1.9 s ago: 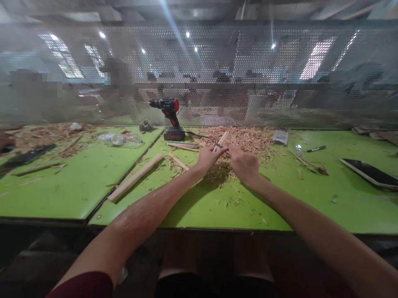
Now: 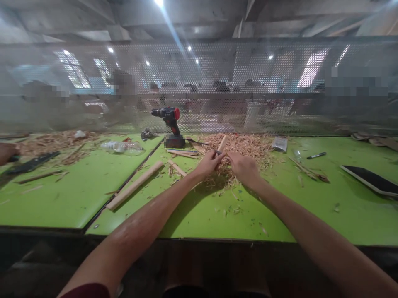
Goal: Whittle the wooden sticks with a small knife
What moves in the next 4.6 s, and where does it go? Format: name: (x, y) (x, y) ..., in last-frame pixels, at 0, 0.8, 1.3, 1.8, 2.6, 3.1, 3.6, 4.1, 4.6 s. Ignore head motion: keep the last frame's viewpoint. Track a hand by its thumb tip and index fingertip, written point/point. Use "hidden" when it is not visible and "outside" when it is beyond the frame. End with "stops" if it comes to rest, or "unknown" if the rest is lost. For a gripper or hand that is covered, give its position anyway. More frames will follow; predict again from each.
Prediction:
left hand: (224, 154)/(220, 160) (229, 154)/(219, 163) (231, 156)/(219, 165) (231, 156)/(219, 165) (226, 153)/(222, 158) (225, 154)/(221, 161) (232, 156)/(216, 161) (228, 155)/(215, 162) (227, 155)/(215, 163)

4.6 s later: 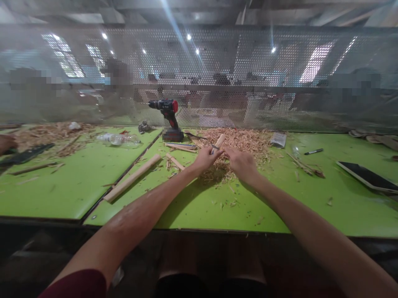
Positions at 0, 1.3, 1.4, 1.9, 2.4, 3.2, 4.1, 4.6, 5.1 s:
small knife: (221, 150) (223, 150) (223, 149) (223, 148) (222, 148) (222, 148) (221, 152) (255, 137) (243, 142)
left hand: (225, 150)/(214, 157) (230, 150)/(216, 158) (230, 149)/(216, 157) (230, 147)/(217, 156) (226, 147)/(216, 156) (225, 148)/(213, 156) (233, 158)/(219, 159) (233, 158)/(223, 158) (219, 144)/(216, 143)
right hand: (231, 154)/(223, 148) (228, 155)/(226, 153) (229, 154)/(227, 153) (228, 150)/(226, 151) (229, 151)/(226, 151) (229, 152)/(226, 152) (227, 153)/(220, 148) (252, 136)/(247, 138) (235, 143)/(232, 148)

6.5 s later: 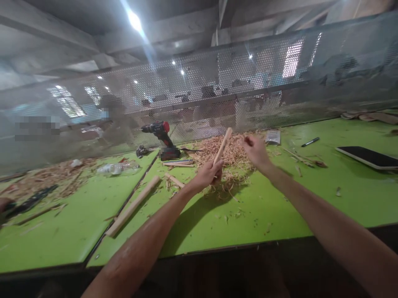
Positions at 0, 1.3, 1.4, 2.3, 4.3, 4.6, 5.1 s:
small knife: (246, 139) (240, 134) (235, 138) (244, 135) (239, 136) (219, 149) (223, 138)
left hand: (227, 157)/(217, 172) (225, 154)/(213, 169) (225, 154)/(214, 168) (223, 155)/(213, 170) (218, 146)/(211, 161) (222, 149)/(212, 164) (222, 152)/(213, 165)
right hand: (236, 139)/(241, 146) (236, 136)/(239, 138) (234, 143)/(235, 148) (242, 137)/(244, 139) (242, 136)/(242, 139) (223, 149)/(224, 152) (229, 141)/(230, 143)

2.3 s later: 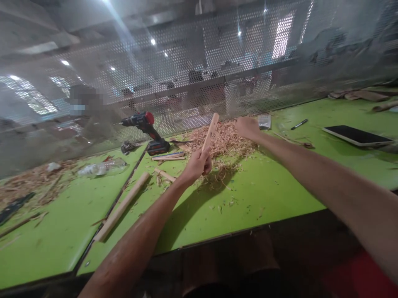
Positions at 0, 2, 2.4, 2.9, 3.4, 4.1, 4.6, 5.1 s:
small knife: (236, 121) (231, 122) (211, 137) (214, 125) (213, 129) (212, 133) (235, 122) (214, 140)
left hand: (215, 144)/(205, 160) (208, 135)/(202, 151) (213, 137)/(204, 154) (214, 141)/(205, 156) stops
right hand: (234, 123)/(236, 125) (234, 122)/(234, 125) (215, 137)/(216, 141) (221, 128)/(221, 131) unknown

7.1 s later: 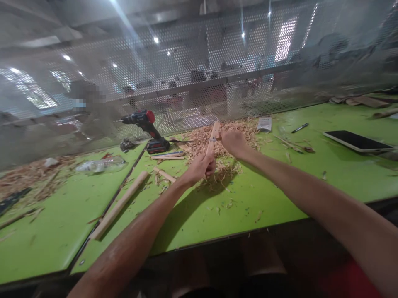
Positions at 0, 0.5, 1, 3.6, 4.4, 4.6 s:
flat wooden stick: (211, 142) (211, 143) (199, 146) (191, 212) (211, 237) (193, 238)
small knife: (218, 139) (218, 136) (239, 125) (205, 188) (219, 157) (222, 150)
left hand: (218, 147)/(206, 163) (216, 145)/(205, 157) (205, 153)/(198, 172) (222, 234)/(206, 242) (231, 264)/(211, 267) (223, 280)/(206, 280)
right hand: (223, 134)/(222, 138) (218, 137)/(220, 135) (236, 121)/(240, 128) (215, 184)/(214, 186) unknown

